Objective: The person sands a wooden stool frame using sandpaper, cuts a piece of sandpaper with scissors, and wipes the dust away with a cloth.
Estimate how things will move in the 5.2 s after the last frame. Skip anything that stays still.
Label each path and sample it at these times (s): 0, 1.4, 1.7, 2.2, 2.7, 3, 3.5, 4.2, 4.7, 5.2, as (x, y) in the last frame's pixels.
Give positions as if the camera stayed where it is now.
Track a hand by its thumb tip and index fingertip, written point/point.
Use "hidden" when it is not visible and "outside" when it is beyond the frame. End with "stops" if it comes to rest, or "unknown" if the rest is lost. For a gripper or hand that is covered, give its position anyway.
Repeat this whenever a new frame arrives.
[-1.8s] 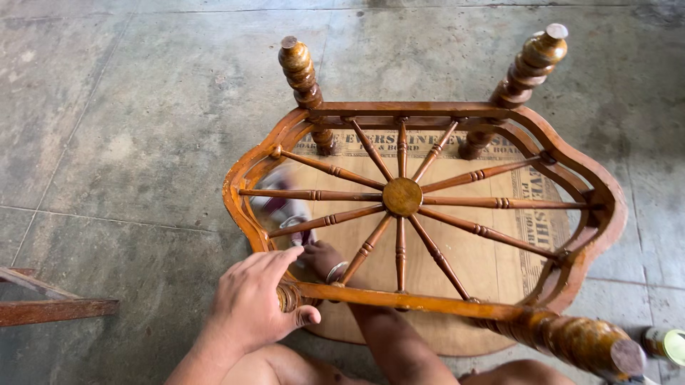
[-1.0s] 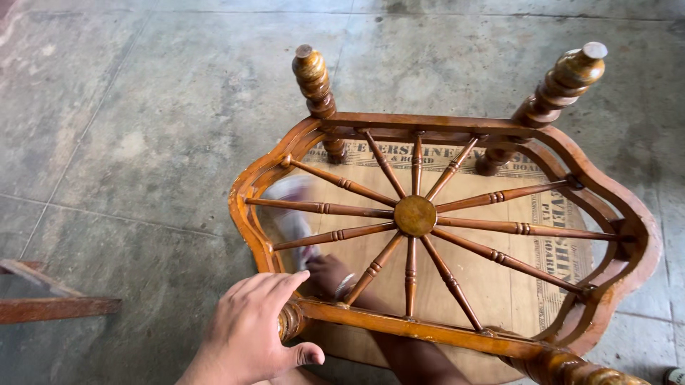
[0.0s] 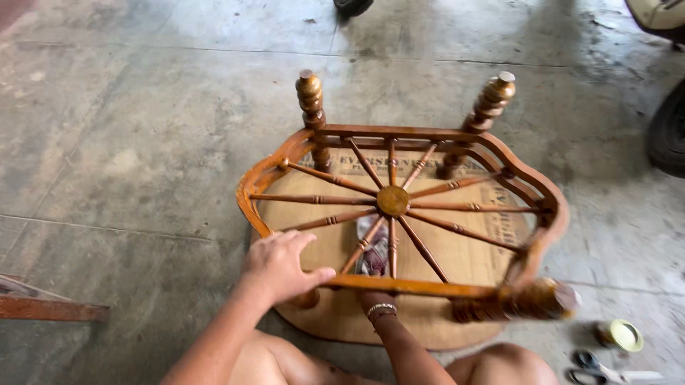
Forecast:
white and maroon cloth: (372, 245) outside outside outside outside outside outside outside hidden hidden
yellow-backed black sandpaper piece: hidden outside outside outside outside outside outside outside outside (420, 380)
left hand: (330, 275)/(309, 233) (336, 260)/(328, 242) (457, 323)/(447, 292) outside outside outside outside outside (424, 343)/(413, 325) (318, 282)/(302, 277)
right hand: (356, 286)/(360, 280) outside outside outside outside outside outside outside/(570, 379) outside/(480, 360) (428, 360)/(422, 324)

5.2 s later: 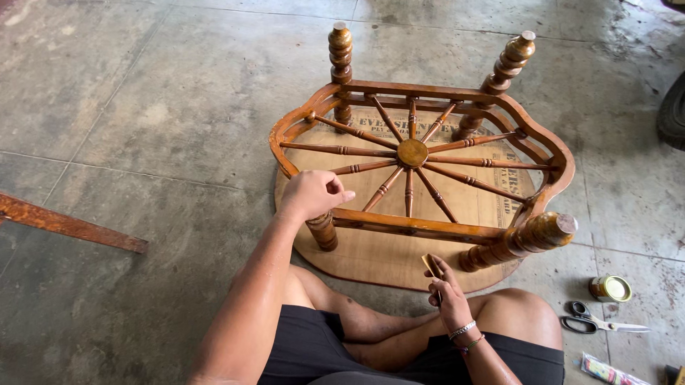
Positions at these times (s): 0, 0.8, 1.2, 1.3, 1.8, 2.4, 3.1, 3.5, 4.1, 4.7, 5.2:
yellow-backed black sandpaper piece: (432, 274) (357, 221) (358, 217) (358, 216) (359, 211) (362, 219) (367, 230) (398, 245) (347, 223) (357, 224) (408, 225)
left hand: (353, 196)/(338, 196) (362, 211)/(344, 202) (373, 220)/(340, 205) (373, 219)/(340, 201) (371, 221)/(341, 197) (369, 219)/(342, 194) (368, 210)/(347, 187) (370, 210)/(348, 185) (366, 210)/(345, 189) (372, 215)/(353, 186) (374, 210)/(354, 183)
right hand: (436, 283)/(433, 257) (355, 251)/(351, 214) (353, 237)/(354, 221) (353, 233)/(354, 220) (351, 231)/(351, 224) (351, 233)/(351, 225) (375, 262)/(352, 232) (409, 241)/(405, 229) (354, 215)/(356, 210) (361, 213)/(365, 210) (407, 222)/(416, 219)

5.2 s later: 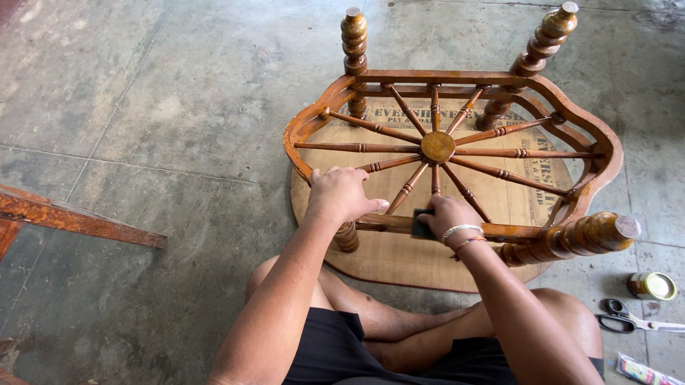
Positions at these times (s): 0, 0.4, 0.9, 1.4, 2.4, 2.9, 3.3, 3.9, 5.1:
yellow-backed black sandpaper piece: (424, 224) (449, 254) (473, 267) (499, 265) (505, 272) (495, 239) (456, 243) (459, 249) (455, 264)
black-handled scissors: (638, 322) (638, 322) (638, 322) (638, 322) (634, 351) (534, 327) (454, 330) (456, 313) (449, 311)
left hand: (387, 208)/(364, 179) (413, 237)/(406, 189) (476, 254)/(478, 240) (491, 250)/(489, 240) (492, 257)/(498, 251) (490, 239)/(489, 223) (450, 239)/(447, 226) (453, 247)/(449, 236) (447, 263)/(446, 250)
right hand: (421, 216)/(430, 212) (455, 244)/(448, 238) (511, 264)/(498, 259) (600, 301)/(623, 288) (604, 348)/(596, 339) (506, 337)/(499, 322) (457, 383)/(438, 353) (457, 363)/(439, 337) (433, 345)/(435, 340)

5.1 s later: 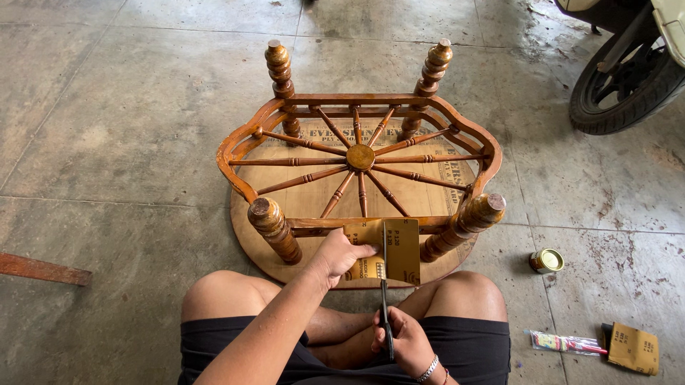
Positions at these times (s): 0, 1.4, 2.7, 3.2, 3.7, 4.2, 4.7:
yellow-backed black sandpaper piece: (383, 250) (363, 231) (369, 212) stops
yellow-backed sandpaper offcut: hidden hidden (412, 251) (538, 302) (517, 316) stops
black-handled scissors: (384, 296) (366, 261) (476, 247) (568, 328) (561, 351) (516, 332) (508, 320)
left hand: (376, 248)/(374, 239) (356, 220)/(359, 223) (420, 243)/(415, 228) (398, 209)/(382, 174) (279, 175)/(261, 163) (288, 189)/(270, 173) (311, 194)/(297, 176)
right hand: (373, 329)/(375, 325) (357, 280)/(360, 287) (430, 270)/(441, 266) (551, 314)/(551, 321) (534, 343)/(537, 356) (503, 345)/(511, 350) (524, 287)/(528, 291)

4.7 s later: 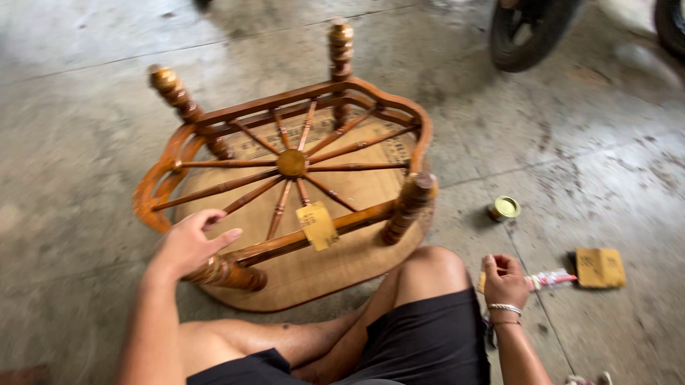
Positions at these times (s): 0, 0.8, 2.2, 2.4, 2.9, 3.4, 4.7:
yellow-backed black sandpaper piece: (317, 226) (314, 228) hidden hidden (313, 229) (264, 242) (254, 245)
black-handled scissors: (480, 291) (424, 285) stops
left hand: (239, 232)/(223, 214) (224, 223)/(206, 219) (229, 225)/(209, 216) (234, 226)/(210, 216) (231, 228)/(206, 218) (233, 228)/(211, 219) (232, 222)/(209, 217)
right hand: (486, 256)/(492, 259) (300, 252)/(300, 214) (306, 255)/(308, 218) (248, 282)/(246, 247) (300, 263)/(293, 232) (253, 281)/(248, 245) (243, 276)/(227, 251)

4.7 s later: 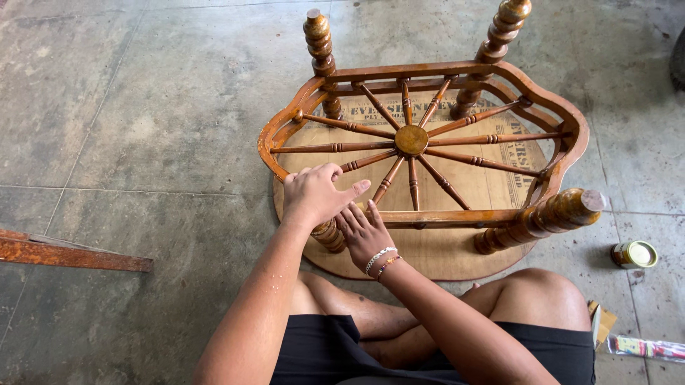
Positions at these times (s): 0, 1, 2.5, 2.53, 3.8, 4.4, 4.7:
yellow-backed black sandpaper piece: (358, 210) hidden hidden hidden (414, 203) (429, 204) (462, 203)
left hand: (368, 184)/(338, 173) (345, 172)/(338, 177) (348, 179)/(333, 170) (348, 180)/(333, 170) (352, 187)/(332, 168) stops
right hand: (348, 237)/(337, 209) (355, 233)/(334, 207) (342, 236)/(335, 209) (343, 235)/(336, 208) (393, 226)/(405, 196) (418, 224)/(416, 199) (435, 221)/(449, 192)

